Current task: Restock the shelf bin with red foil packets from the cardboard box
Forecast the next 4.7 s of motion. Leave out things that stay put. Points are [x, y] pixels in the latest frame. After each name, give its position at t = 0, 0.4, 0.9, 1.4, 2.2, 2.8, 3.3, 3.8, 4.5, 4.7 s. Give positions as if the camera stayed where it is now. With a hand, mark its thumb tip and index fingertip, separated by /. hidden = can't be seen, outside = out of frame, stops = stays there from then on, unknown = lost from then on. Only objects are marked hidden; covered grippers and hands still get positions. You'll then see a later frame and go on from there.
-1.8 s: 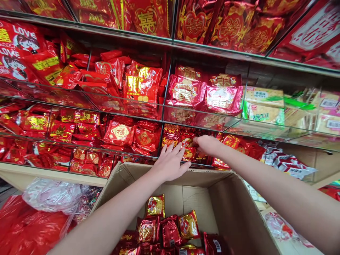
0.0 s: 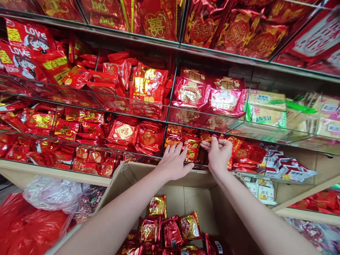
red foil packet with orange emblem: [172, 232] [172, 232] [172, 232] [172, 232] [170, 237] [203, 179] [196, 177] [216, 185] [202, 142] hidden
right hand: [214, 136]/[218, 139] [200, 140]/[200, 133] [199, 138]/[199, 135] [203, 156]/[202, 152] [171, 247]/[171, 222] [209, 183]/[208, 189] [201, 181]/[200, 169] [219, 178]/[216, 168] [218, 145]/[220, 141] [213, 140]/[217, 140]

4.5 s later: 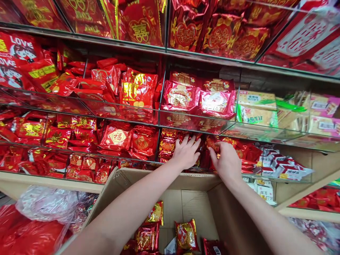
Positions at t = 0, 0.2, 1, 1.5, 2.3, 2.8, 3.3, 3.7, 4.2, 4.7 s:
dark red foil packet with gold emblem: [214, 248] [214, 248] [214, 248] [214, 248] [214, 248] [214, 248] [214, 248] [214, 248] outside [218, 250]
left hand: [200, 153]/[201, 140] [200, 153]/[201, 140] [198, 145]/[198, 137] [201, 136]/[199, 139] [209, 135]/[204, 132] [209, 133]/[202, 132] [209, 135]/[203, 131] [205, 184]/[212, 181] outside outside/[226, 248]
right hand: [212, 148]/[215, 144] [208, 144]/[212, 143] [212, 147]/[207, 137] [210, 152]/[211, 137] [212, 151]/[214, 146] [212, 151]/[214, 148] [212, 151]/[214, 148] [212, 153]/[217, 148] [212, 154]/[215, 148] [211, 153]/[213, 148]

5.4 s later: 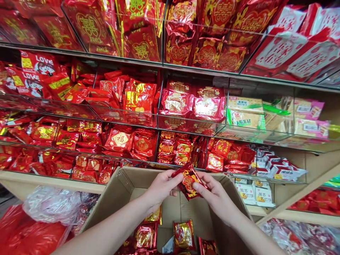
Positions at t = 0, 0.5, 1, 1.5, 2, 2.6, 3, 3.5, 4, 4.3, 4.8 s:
dark red foil packet with gold emblem: [189, 182] [192, 187] [194, 163] [192, 142] hidden hidden hidden hidden hidden hidden hidden
gold and red foil packet: [154, 215] [154, 215] [154, 215] [154, 215] [154, 215] [154, 215] [154, 215] [154, 215] [154, 215] [158, 213] [171, 204]
left hand: [185, 176]/[185, 177] [193, 191]/[191, 181] [188, 160]/[187, 162] [197, 140]/[189, 141] [195, 133]/[192, 137] [199, 137]/[195, 134] [200, 137]/[196, 134] [203, 146]/[198, 137] [166, 231]/[176, 214] [145, 233]/[163, 205] [169, 210]/[169, 201]
right hand: [194, 183]/[189, 176] [195, 186]/[194, 174] [195, 170]/[200, 169] [205, 175]/[204, 174] [205, 177]/[204, 175] [204, 176]/[202, 173] [204, 176]/[202, 173] [204, 178]/[201, 174] [202, 179]/[201, 175] [198, 179]/[198, 175] [193, 183]/[191, 177]

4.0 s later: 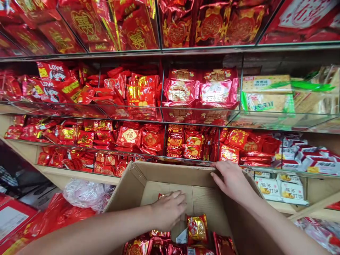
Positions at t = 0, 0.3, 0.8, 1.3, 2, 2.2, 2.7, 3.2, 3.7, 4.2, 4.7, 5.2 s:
gold and red foil packet: [163, 198] [170, 203] [180, 196] [187, 177] [186, 172] [187, 172] [189, 158] [188, 129] [192, 128] stops
shiny red foil packet with round gold emblem: [161, 248] [161, 248] [161, 248] [161, 248] [161, 248] [161, 248] [161, 248] [161, 248] [161, 248] [161, 248] [161, 248] outside
left hand: [177, 220]/[187, 205] [159, 220]/[175, 196] [179, 202]/[179, 193] [180, 162]/[176, 169] [184, 174]/[180, 166] [182, 171]/[178, 162] [187, 169]/[183, 153] [186, 129]/[183, 126] [187, 128]/[185, 129] unknown
right hand: [213, 172]/[212, 167] [209, 172]/[208, 167] [202, 175]/[200, 169] [196, 165]/[193, 174] [189, 177]/[187, 173] [189, 175]/[187, 169] [195, 165]/[195, 157] [201, 158]/[200, 159] [200, 160]/[199, 162] [200, 159]/[199, 162] [202, 162]/[201, 163] [203, 164]/[202, 164]

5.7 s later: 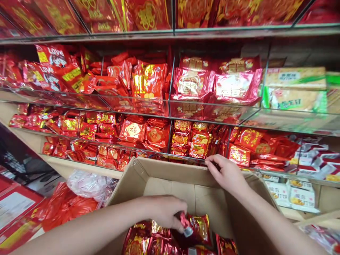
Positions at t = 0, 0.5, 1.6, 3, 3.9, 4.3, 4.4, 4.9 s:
gold and red foil packet: [200, 127] [200, 127] [200, 127] hidden hidden [195, 145] stops
shiny red foil packet with round gold emblem: [185, 225] [195, 176] [186, 177] [174, 165] [172, 171] stops
left hand: [182, 234]/[183, 222] [192, 167]/[192, 165] [180, 163]/[179, 151] [177, 157]/[176, 148] [177, 162]/[176, 152] stops
right hand: [208, 161]/[206, 163] [199, 168]/[197, 169] [199, 188]/[195, 189] [200, 128]/[198, 127] [204, 137]/[202, 135] [204, 146]/[198, 140] [203, 145]/[197, 141] [199, 144]/[198, 141]

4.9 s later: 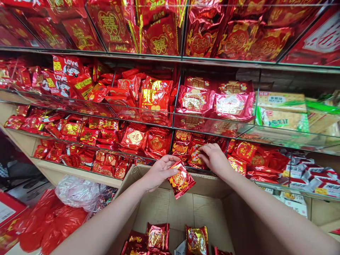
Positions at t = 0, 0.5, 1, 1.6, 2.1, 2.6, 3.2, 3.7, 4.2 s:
shiny red foil packet with round gold emblem: [181, 180] [189, 177] [195, 168] [189, 141] [193, 135] hidden hidden hidden hidden
left hand: [180, 170]/[179, 160] [186, 168]/[182, 156] [194, 171]/[192, 168] [187, 145]/[179, 137] [197, 137]/[191, 137] [197, 131]/[197, 131] [200, 144]/[201, 138] [198, 145]/[197, 136] [199, 146]/[194, 133]
right hand: [200, 154]/[198, 151] [193, 177]/[195, 166] [205, 170]/[206, 171] [208, 166]/[206, 166] [206, 171]/[204, 172] [206, 171]/[203, 173] [206, 171]/[203, 173] [199, 164]/[198, 154] [202, 165]/[201, 163]

